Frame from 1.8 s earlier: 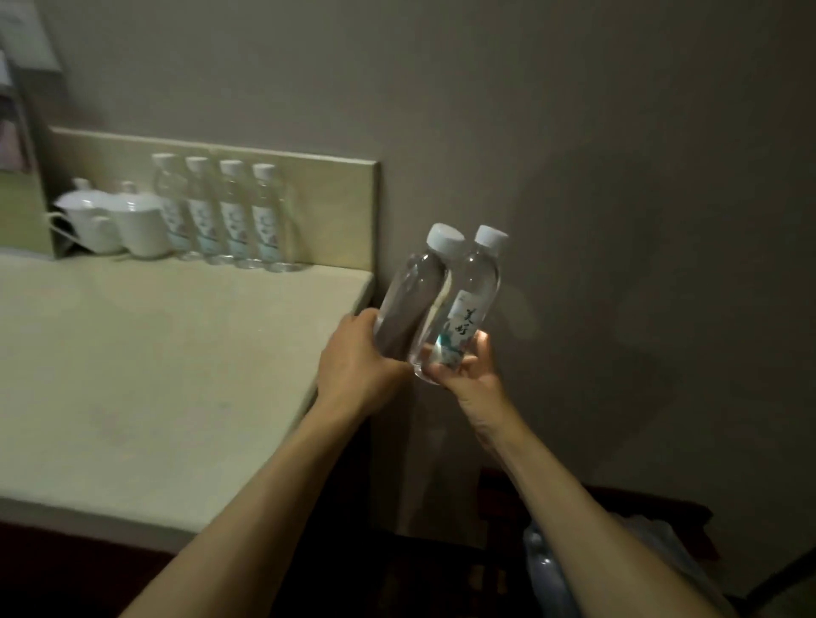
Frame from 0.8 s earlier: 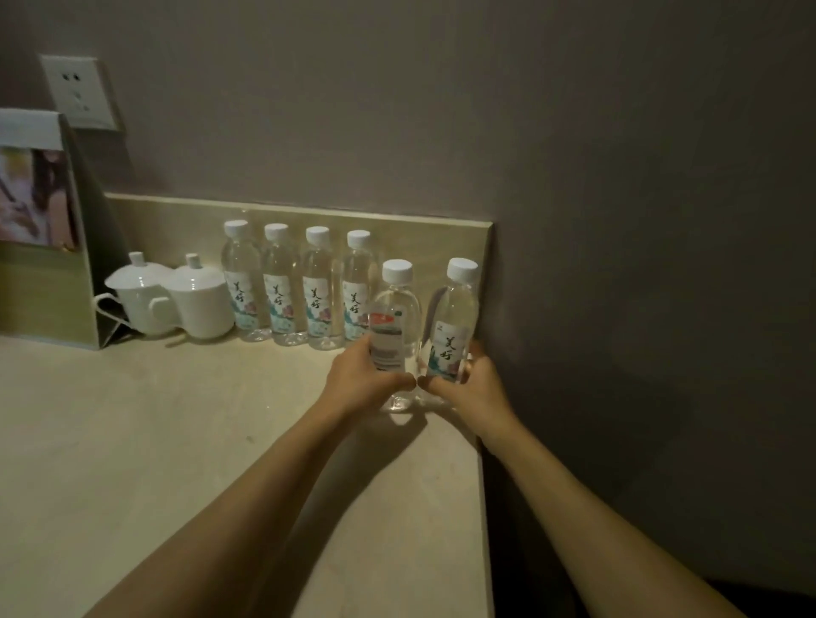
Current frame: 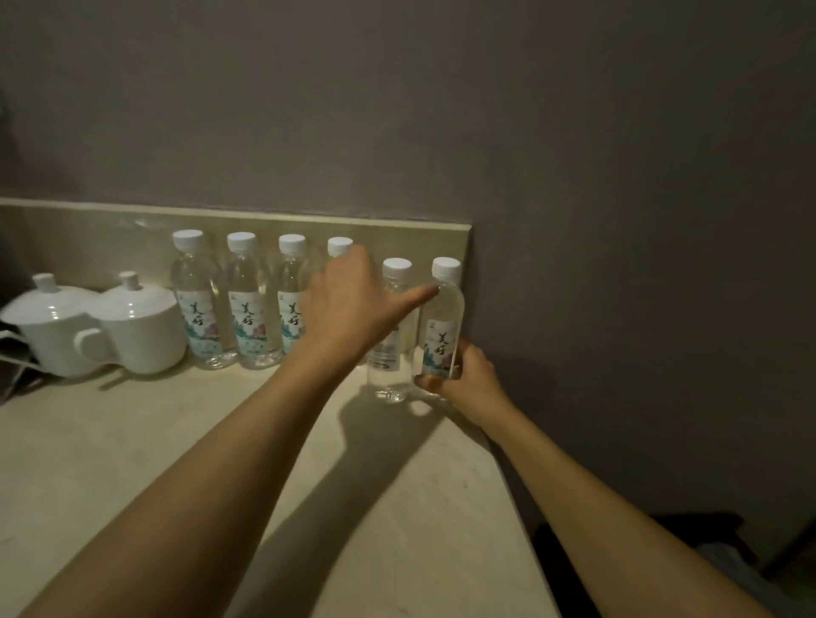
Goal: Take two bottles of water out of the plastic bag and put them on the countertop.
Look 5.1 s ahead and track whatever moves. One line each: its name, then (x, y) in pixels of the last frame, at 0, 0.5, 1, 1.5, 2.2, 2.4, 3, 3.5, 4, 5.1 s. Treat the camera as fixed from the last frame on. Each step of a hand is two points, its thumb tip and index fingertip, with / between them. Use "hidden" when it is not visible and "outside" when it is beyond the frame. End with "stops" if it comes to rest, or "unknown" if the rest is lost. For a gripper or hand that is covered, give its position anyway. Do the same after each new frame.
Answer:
clear water bottle with white cap: (394, 331) (392, 328) (392, 324) (394, 319) (394, 318) (393, 317) (393, 311) (390, 306) stops
clear water bottle with white cap: (440, 330) (441, 326) (442, 325) (442, 324) (443, 321) (442, 320) (437, 311) (433, 306) stops
left hand: (438, 280)/(374, 273) (409, 329)/(394, 306) (405, 334)/(388, 305) (415, 333)/(381, 304) (401, 345)/(377, 348) (401, 348)/(375, 339) (399, 345)/(378, 352) (394, 342)/(374, 357) stops
right hand: (412, 378)/(437, 344) (417, 378)/(444, 349) (420, 377)/(444, 348) (420, 375)/(442, 348) (423, 374)/(443, 346) (425, 374)/(444, 347) (413, 357)/(447, 341) (414, 354)/(443, 338) (413, 348)/(440, 331) (413, 347)/(436, 333)

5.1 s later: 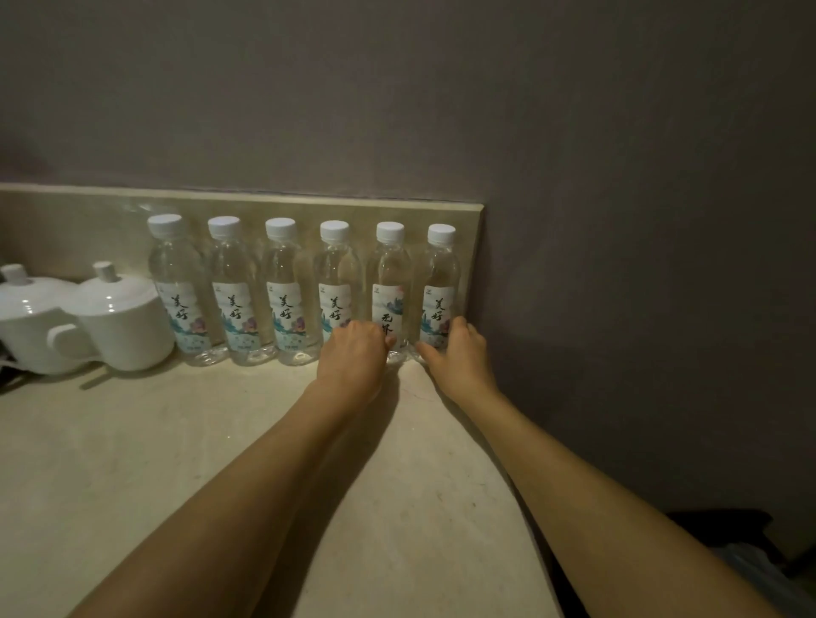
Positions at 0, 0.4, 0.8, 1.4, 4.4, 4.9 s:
left hand: (393, 334)/(374, 348) (399, 336)/(371, 357) (487, 359)/(462, 393) outside unknown
right hand: (418, 341)/(444, 326) (418, 343)/(469, 318) (499, 353)/(505, 356) outside unknown

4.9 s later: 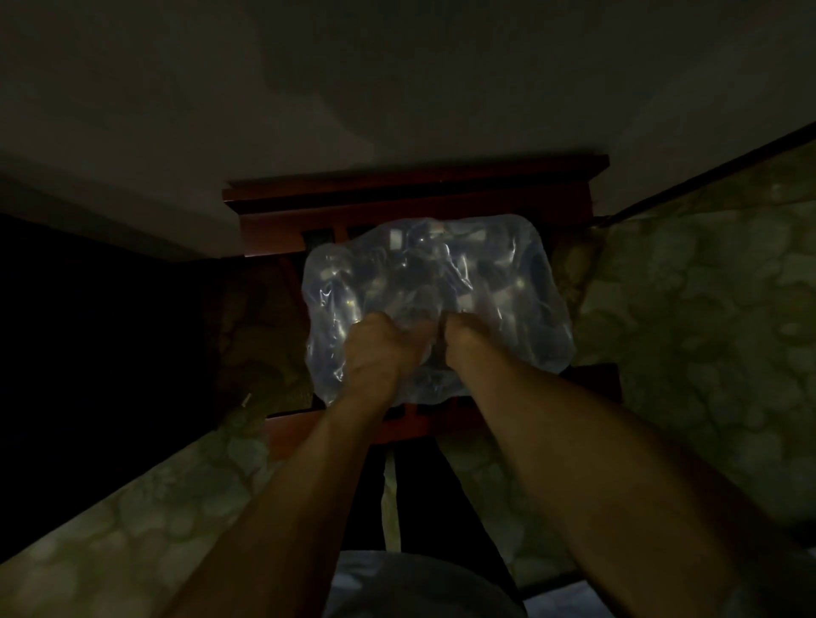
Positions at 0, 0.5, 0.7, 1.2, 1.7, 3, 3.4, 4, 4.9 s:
left hand: (429, 312)/(403, 333) (423, 323)/(369, 304) (418, 309)/(365, 291) (388, 272)/(357, 293) (368, 267)/(383, 301) unknown

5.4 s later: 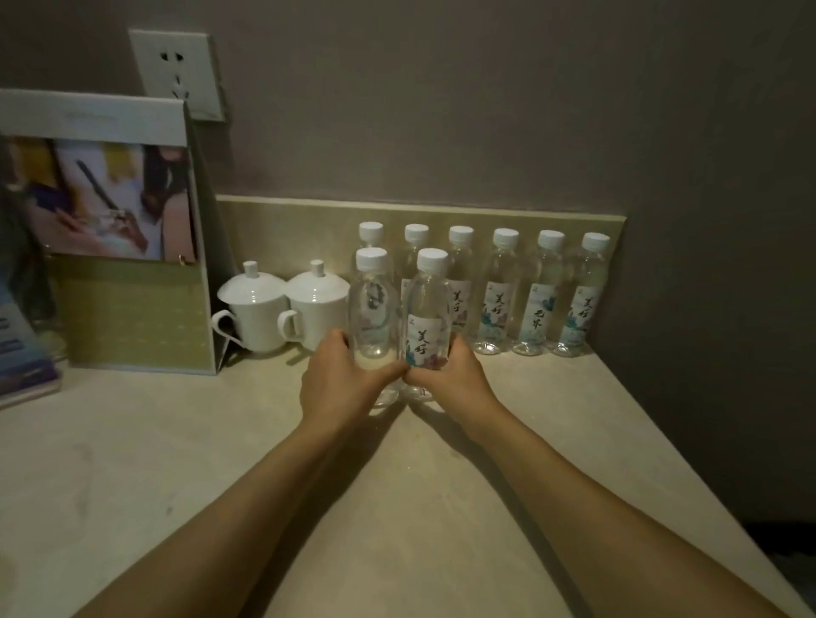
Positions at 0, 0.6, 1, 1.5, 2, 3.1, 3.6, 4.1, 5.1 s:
clear water bottle with white cap: (374, 326) (374, 326) (367, 321) (367, 319) (374, 313) (380, 314) (378, 313) (379, 313) (345, 298)
clear water bottle with white cap: (426, 325) (427, 325) (430, 324) (425, 318) (411, 311) (414, 307) (414, 308) (414, 308) (433, 295)
left hand: (409, 358)/(363, 337) (384, 372)/(380, 333) (411, 347)/(369, 334) (395, 350)/(373, 320) (384, 339)/(355, 312) (386, 334)/(359, 307) (387, 335)/(359, 307) (386, 337)/(358, 307) (481, 308)/(479, 308)
right hand: (399, 373)/(427, 334) (399, 373)/(421, 334) (408, 372)/(427, 336) (397, 361)/(429, 326) (386, 349)/(419, 321) (393, 351)/(423, 319) (395, 352)/(421, 323) (393, 357)/(419, 325) (527, 324)/(534, 322)

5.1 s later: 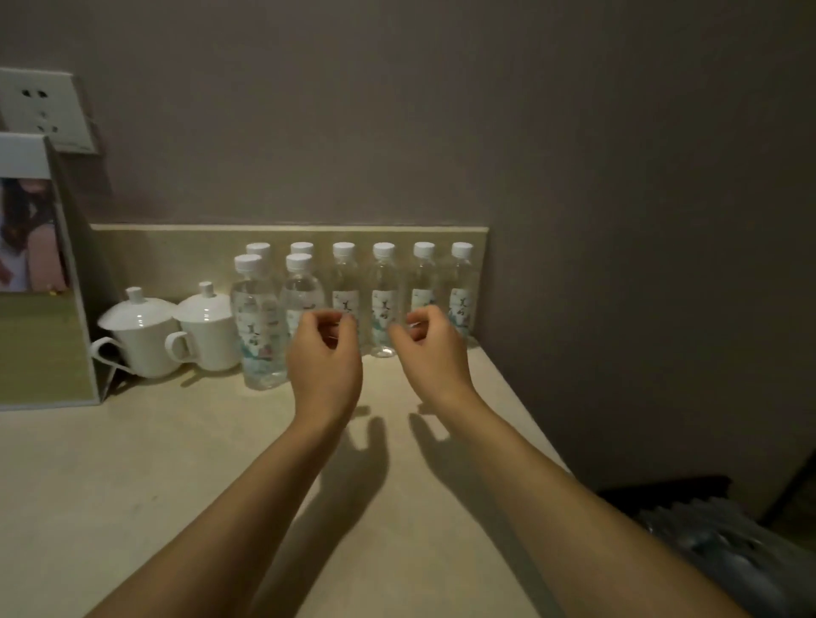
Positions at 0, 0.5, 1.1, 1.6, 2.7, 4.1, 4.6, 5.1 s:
left hand: (347, 312)/(347, 312) (792, 354)/(809, 363) outside (764, 466)/(772, 480) (718, 568)/(689, 557) unknown
right hand: (391, 322)/(400, 321) outside outside (804, 474)/(806, 480) (740, 573)/(734, 577) unknown

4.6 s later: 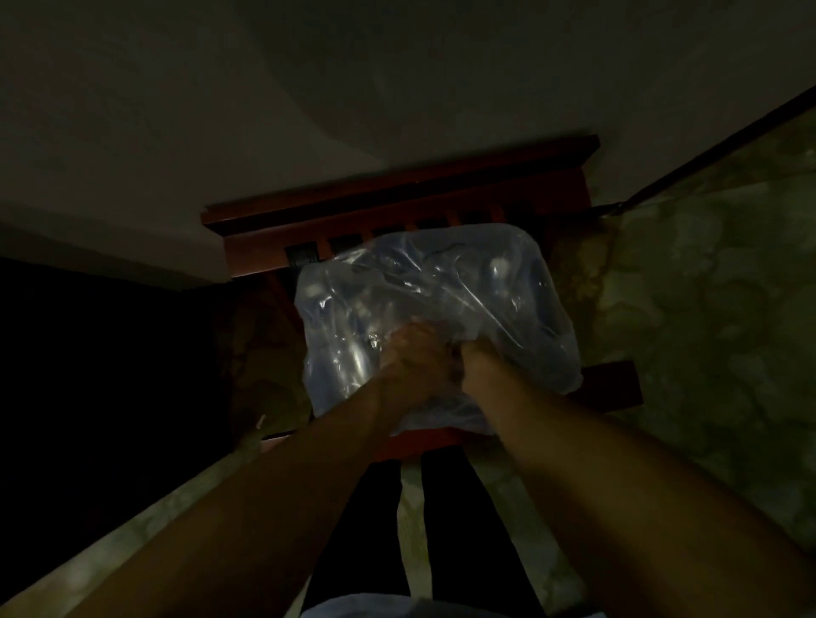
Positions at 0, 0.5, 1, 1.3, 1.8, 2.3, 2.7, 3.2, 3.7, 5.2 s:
clear water bottle with white cap: hidden (406, 322) (353, 284) (322, 252) (174, 113) hidden hidden hidden hidden hidden
clear water bottle with white cap: hidden (439, 331) (443, 320) (435, 281) (410, 206) hidden hidden hidden hidden hidden

